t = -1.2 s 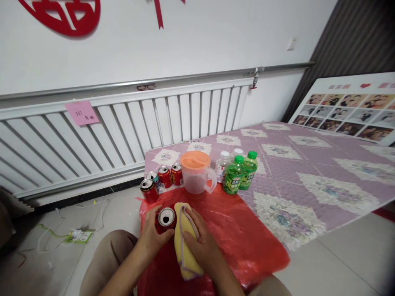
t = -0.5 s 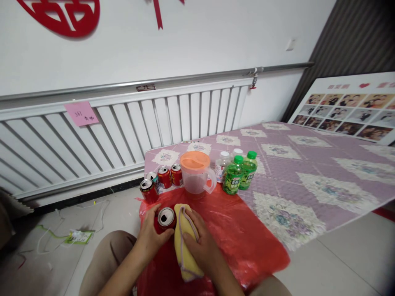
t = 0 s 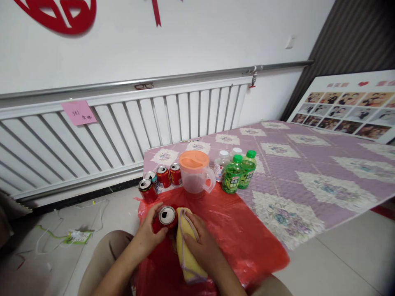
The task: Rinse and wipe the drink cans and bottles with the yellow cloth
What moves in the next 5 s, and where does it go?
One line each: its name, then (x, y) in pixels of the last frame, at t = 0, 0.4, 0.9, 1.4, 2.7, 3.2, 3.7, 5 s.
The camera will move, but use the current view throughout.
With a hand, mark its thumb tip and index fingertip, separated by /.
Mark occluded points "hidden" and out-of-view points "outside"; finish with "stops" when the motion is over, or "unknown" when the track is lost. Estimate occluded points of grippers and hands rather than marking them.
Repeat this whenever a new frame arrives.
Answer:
left hand: (165, 227)/(163, 204) (169, 226)/(162, 204) (168, 227)/(162, 203) (166, 226)/(163, 201) (166, 228)/(164, 201) (168, 225)/(162, 202) (170, 226)/(162, 202) (166, 231)/(171, 202)

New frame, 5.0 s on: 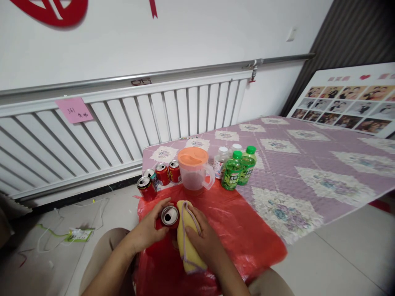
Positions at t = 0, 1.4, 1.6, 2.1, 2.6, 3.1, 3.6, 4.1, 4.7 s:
yellow cloth: (188, 237) (194, 255) (194, 256) (194, 255) (195, 255) (195, 254) (196, 253) stops
left hand: (166, 228)/(171, 199) (166, 228)/(167, 197) (166, 228)/(168, 198) (172, 222)/(167, 198) (168, 227)/(166, 197) (172, 224)/(166, 197) (168, 226)/(167, 195) (176, 225)/(170, 196) (175, 226)/(170, 197)
right hand: (189, 228)/(186, 205) (194, 244)/(190, 216) (194, 244)/(190, 216) (194, 244)/(190, 216) (195, 244)/(190, 215) (195, 243)/(191, 215) stops

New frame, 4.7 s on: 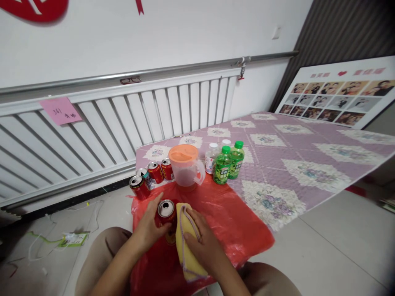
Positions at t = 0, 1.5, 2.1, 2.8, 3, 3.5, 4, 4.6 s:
red drink can with yellow lettering: (167, 214) (164, 212) (165, 218) (163, 218) (164, 217) (166, 216) (170, 217) (193, 214)
yellow cloth: (188, 243) (187, 245) (188, 240) (204, 235) (219, 228) (213, 216) (223, 231) (223, 231)
left hand: (167, 221)/(163, 194) (168, 216)/(159, 194) (164, 226)/(159, 191) (161, 224)/(154, 189) (162, 222)/(155, 190) (163, 220)/(157, 192) (168, 223)/(162, 193) (194, 222)/(184, 189)
right hand: (188, 233)/(185, 208) (187, 238)/(183, 211) (187, 232)/(184, 206) (203, 221)/(202, 200) (218, 216)/(219, 198) (210, 228)/(209, 208) (190, 228)/(198, 205) (189, 227)/(200, 200)

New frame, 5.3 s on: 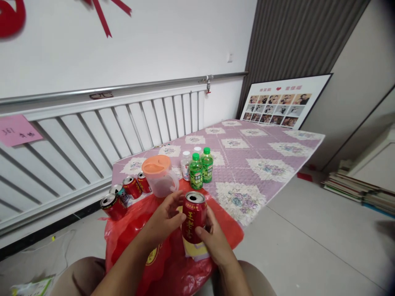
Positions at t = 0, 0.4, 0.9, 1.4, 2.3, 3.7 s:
red drink can with yellow lettering: (194, 217) (198, 221) (206, 216) (220, 179) stops
left hand: (187, 213)/(186, 192) (193, 219)/(204, 190) (199, 214)/(219, 195) (218, 182)/(222, 167) (219, 183)/(222, 172) (218, 183)/(223, 169)
right hand: (196, 226)/(197, 200) (211, 228)/(198, 202) (223, 217)/(212, 196) (243, 203)/(235, 198) (240, 200)/(234, 198) (244, 201)/(236, 199)

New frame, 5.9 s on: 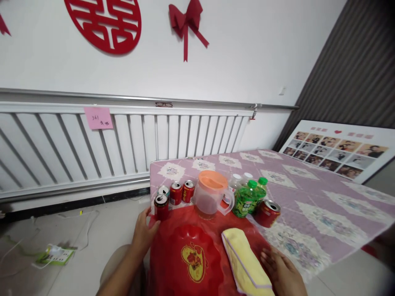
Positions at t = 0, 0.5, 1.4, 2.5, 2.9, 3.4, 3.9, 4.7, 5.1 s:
red drink can with black rim: (161, 207) (160, 205) (162, 214) (181, 224) (183, 232) (184, 240) stops
red scalloped plastic tray: (192, 261) (192, 261) (192, 261) (192, 261) (192, 261) (192, 261) (192, 261) (192, 261) (196, 269)
left hand: (156, 220)/(151, 207) (164, 211)/(154, 196) (166, 216)/(156, 202) (174, 238)/(174, 218) (178, 246)/(179, 220) (178, 252)/(182, 223) (176, 248)/(180, 225) (176, 254)/(180, 224) (178, 255)/(183, 224)
right hand: (270, 249)/(271, 248) (266, 246)/(268, 246) (254, 236)/(264, 233) (175, 227)/(183, 210) (182, 242)/(188, 217) (184, 253)/(191, 223) (188, 255)/(192, 230) (215, 272)/(218, 251) (213, 277)/(212, 257)

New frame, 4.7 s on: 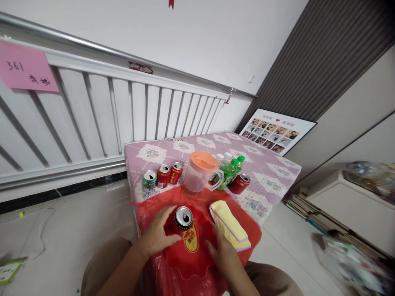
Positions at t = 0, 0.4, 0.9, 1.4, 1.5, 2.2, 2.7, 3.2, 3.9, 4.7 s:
red drink can with black rim: (182, 221) (182, 221) (158, 203) (149, 203) (152, 203) (172, 212) (176, 214) (175, 214) (178, 215) (180, 215)
red scalloped plastic tray: (189, 239) (190, 239) (190, 235) (180, 224) (179, 224) (182, 229) stops
left hand: (175, 235)/(176, 206) (177, 235)/(179, 206) (158, 210)/(151, 196) (151, 206)/(143, 194) (153, 208)/(145, 194) (174, 222)/(164, 193) (176, 223)/(172, 201) (174, 223)/(171, 196) (176, 222)/(175, 200) (178, 224)/(176, 201)
right hand: (209, 239)/(209, 221) (208, 243)/(204, 227) (211, 243)/(207, 229) (201, 230)/(197, 218) (199, 231)/(196, 219) (197, 235)/(195, 223) (197, 236)/(194, 225) (198, 235)/(194, 225) (197, 235)/(194, 225) (224, 185)/(223, 181)

